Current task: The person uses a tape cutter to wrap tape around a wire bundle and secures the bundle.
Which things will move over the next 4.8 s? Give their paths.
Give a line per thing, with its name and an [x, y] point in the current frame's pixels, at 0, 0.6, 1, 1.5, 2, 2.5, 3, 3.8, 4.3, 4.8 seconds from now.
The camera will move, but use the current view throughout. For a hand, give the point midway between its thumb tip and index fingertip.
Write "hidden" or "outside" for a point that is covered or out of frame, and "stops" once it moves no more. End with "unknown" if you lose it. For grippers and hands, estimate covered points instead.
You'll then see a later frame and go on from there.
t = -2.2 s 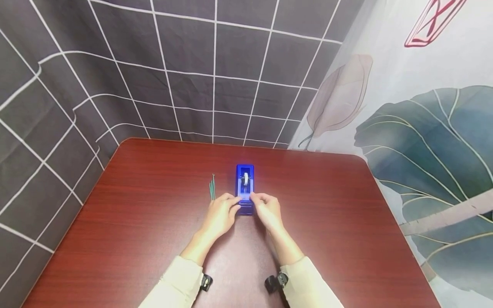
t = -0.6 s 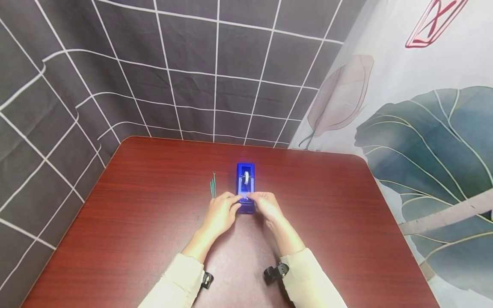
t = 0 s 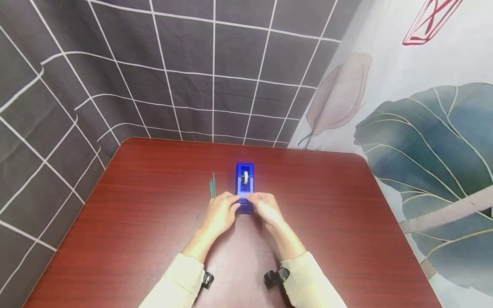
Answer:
strip of clear tape: [246, 192] [246, 194] [246, 196] [245, 198] [245, 201] [245, 204] [246, 206] [246, 209] stops
right hand: [248, 199] [247, 203] [247, 206] [247, 209] [247, 213] [246, 217] [247, 219] [248, 223] stops

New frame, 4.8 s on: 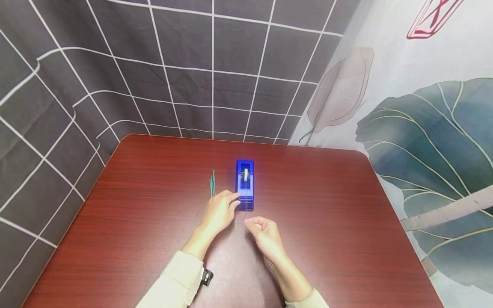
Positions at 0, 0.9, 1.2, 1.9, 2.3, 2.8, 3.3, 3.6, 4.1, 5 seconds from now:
right hand: [247, 224] [247, 231] [247, 234] [247, 237] [247, 239] [247, 242] stops

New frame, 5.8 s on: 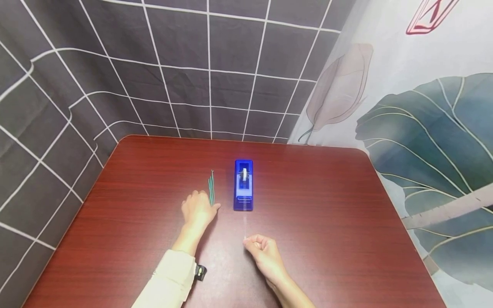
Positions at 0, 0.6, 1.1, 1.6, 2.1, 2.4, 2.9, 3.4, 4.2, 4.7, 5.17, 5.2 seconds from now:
left hand: [215, 204] [209, 209] [212, 213] [209, 211] [209, 212] [209, 210] [210, 206] [207, 203] [203, 200] [200, 201] stops

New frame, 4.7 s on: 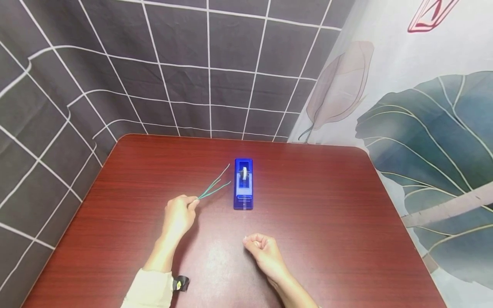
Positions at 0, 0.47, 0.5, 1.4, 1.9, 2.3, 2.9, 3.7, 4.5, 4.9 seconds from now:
green wire bundle: [210, 190] [209, 192] [209, 192] [208, 197] [207, 202] [207, 206] [207, 212] [212, 219] [219, 220] [223, 220]
left hand: [200, 200] [198, 202] [198, 202] [194, 208] [192, 211] [191, 214] [191, 220] [196, 226] [202, 227] [207, 226]

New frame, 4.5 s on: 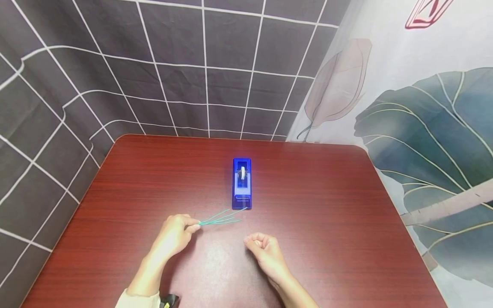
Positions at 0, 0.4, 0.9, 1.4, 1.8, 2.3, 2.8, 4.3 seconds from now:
green wire bundle: [217, 221] [222, 220] [226, 220] [233, 220] [239, 221] [246, 221] [251, 222] [253, 226]
strip of clear tape: [245, 219] [245, 219] [244, 218] [244, 218] [243, 218] [241, 220] [239, 222] [238, 227]
left hand: [200, 227] [205, 227] [211, 226] [217, 226] [223, 225] [231, 225] [234, 226] [237, 228]
right hand: [247, 245] [246, 244] [245, 242] [245, 238] [242, 236] stops

